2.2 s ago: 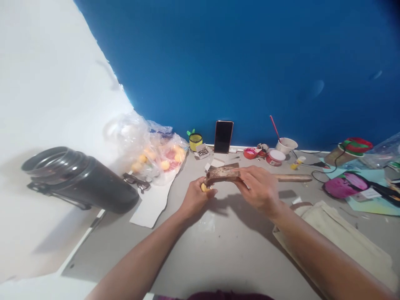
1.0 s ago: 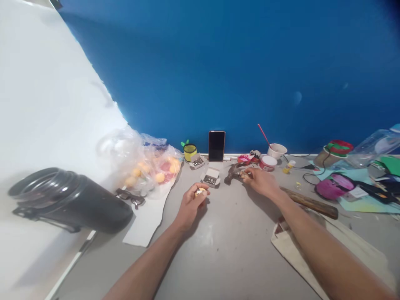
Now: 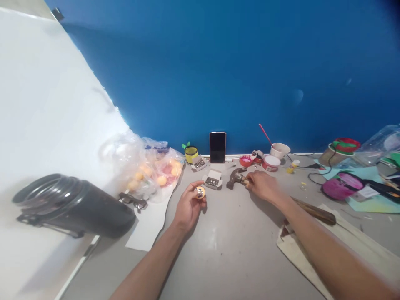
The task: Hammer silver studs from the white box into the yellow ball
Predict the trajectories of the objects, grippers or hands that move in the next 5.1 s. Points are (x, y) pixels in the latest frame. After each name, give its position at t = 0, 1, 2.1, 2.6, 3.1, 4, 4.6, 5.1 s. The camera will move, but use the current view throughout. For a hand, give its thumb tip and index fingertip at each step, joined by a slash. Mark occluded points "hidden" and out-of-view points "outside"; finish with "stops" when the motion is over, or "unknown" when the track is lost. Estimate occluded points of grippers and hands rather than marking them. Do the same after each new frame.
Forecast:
yellow studded ball: (200, 193) (197, 191) (201, 187) (208, 193) (209, 196) (208, 204) stops
small silver stud: hidden hidden hidden (220, 189) (220, 194) (215, 203) (212, 205) (211, 206)
left hand: (201, 191)/(202, 183) (196, 182)/(198, 185) (206, 190)/(201, 182) (216, 197)/(213, 187) (216, 198)/(215, 188) (214, 206)/(209, 203) (215, 205)/(211, 207) (214, 207)/(208, 210)
right hand: (249, 184)/(249, 182) (213, 181)/(211, 183) (213, 179)/(209, 182) (221, 192)/(221, 192) (220, 195)/(220, 194) (213, 203)/(215, 203) (212, 206)/(213, 205) (210, 208)/(213, 208)

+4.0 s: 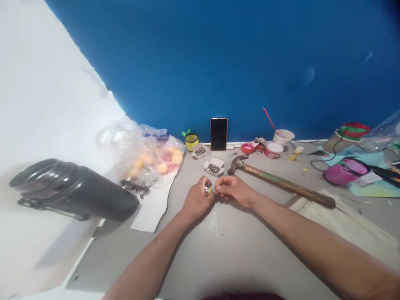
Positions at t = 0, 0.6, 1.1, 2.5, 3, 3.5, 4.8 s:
yellow studded ball: (209, 191) (209, 190) (209, 192) (209, 191) (205, 189) stops
right hand: (214, 190)/(216, 190) (212, 193)/(213, 192) (211, 195)/(213, 194) (212, 195)/(212, 196) (229, 173)/(229, 175) (243, 174)/(240, 176) (252, 172)/(250, 174)

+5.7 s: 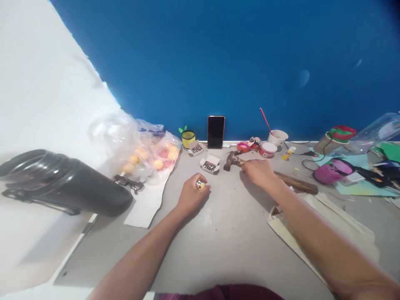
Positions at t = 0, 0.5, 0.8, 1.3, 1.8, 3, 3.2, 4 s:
claw hammer with wooden handle: (270, 174) (269, 174) (269, 174) (269, 174) (269, 174) (270, 174) (275, 172) (245, 176)
left hand: (209, 187)/(205, 185) (210, 189)/(210, 181) (212, 190)/(212, 183) (216, 190)/(214, 186) (216, 191)/(213, 179) (208, 182)/(207, 179) (208, 185)/(205, 174) (206, 186)/(206, 185)
right hand: (250, 170)/(247, 173) (226, 183)/(224, 183) (215, 189)/(218, 188) (213, 191)/(215, 190) (211, 190)/(214, 188) (242, 166)/(247, 165) (243, 163)/(248, 160) (223, 171)/(222, 166)

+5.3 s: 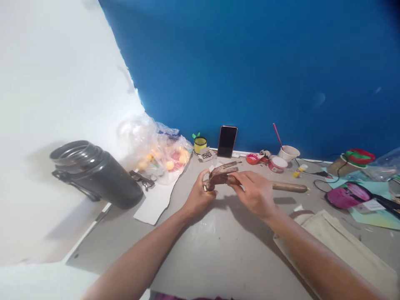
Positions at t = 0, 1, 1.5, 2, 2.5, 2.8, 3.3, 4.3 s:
claw hammer with wooden handle: (255, 182) (289, 190) (285, 192) stops
yellow studded ball: (208, 187) (214, 186) (214, 183) (203, 179) (203, 177) (202, 178) (204, 177) (209, 187)
small silver stud: hidden hidden hidden hidden hidden hidden (216, 176) (210, 190)
left hand: (216, 192)/(212, 169) (217, 182)/(220, 182) (214, 179)/(218, 177) (200, 168)/(209, 172) (201, 171)/(206, 168) (201, 171)/(206, 171) (202, 170)/(206, 172) (207, 177)/(211, 189)
right hand: (232, 179)/(232, 174) (254, 175)/(255, 172) (253, 176)/(255, 175) (224, 171)/(222, 173) (219, 173)/(216, 173) (219, 173)/(216, 174) (215, 178)/(215, 178) (211, 190)/(213, 192)

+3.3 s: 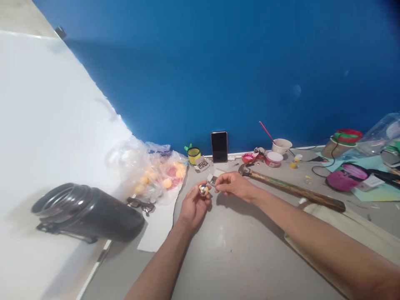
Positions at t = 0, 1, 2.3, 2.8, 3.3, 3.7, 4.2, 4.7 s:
claw hammer with wooden handle: (288, 187) (288, 187) (288, 187) (288, 188) (294, 178) (256, 183) (252, 184) (269, 178)
yellow studded ball: (204, 190) (210, 200) (210, 200) (203, 193) (203, 194) (206, 197) stops
small silver stud: (215, 187) (212, 203) (211, 203) hidden hidden hidden hidden hidden
left hand: (200, 184)/(205, 184) (206, 190)/(213, 201) (207, 190)/(212, 202) (211, 195)/(207, 187) (211, 195)/(208, 190) (213, 198)/(212, 195) (213, 199)/(212, 195) unknown
right hand: (215, 188)/(215, 189) (212, 204)/(215, 204) (209, 205)/(214, 206) (251, 174)/(255, 172) (253, 172)/(257, 167) (233, 182)/(233, 180) (229, 185)/(229, 186) (242, 170)/(242, 165)

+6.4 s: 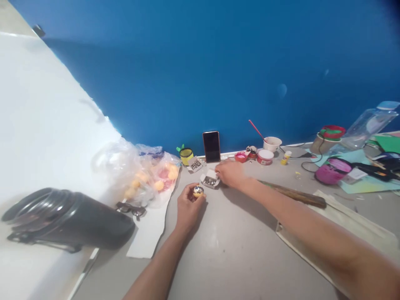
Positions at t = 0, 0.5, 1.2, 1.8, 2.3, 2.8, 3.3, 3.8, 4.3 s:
yellow studded ball: (198, 192) (199, 193) (198, 190) (196, 191) (196, 191) (196, 190) (195, 189) (196, 191) (206, 197)
small silver stud: hidden hidden hidden hidden hidden hidden (204, 183) (210, 191) (218, 197)
left hand: (205, 196)/(199, 187) (205, 196)/(200, 187) (201, 196)/(200, 184) (202, 196)/(199, 186) (202, 196)/(199, 185) (202, 195)/(198, 184) (202, 190)/(196, 183) (204, 194)/(198, 184) (213, 201)/(206, 193)
right hand: (219, 175)/(219, 176) (212, 181)/(208, 183) (210, 183)/(210, 185) (209, 183)/(210, 186) (212, 182)/(212, 185) (213, 182)/(213, 183) (203, 183)/(205, 184) (206, 193)/(213, 190) (218, 197)/(220, 198)

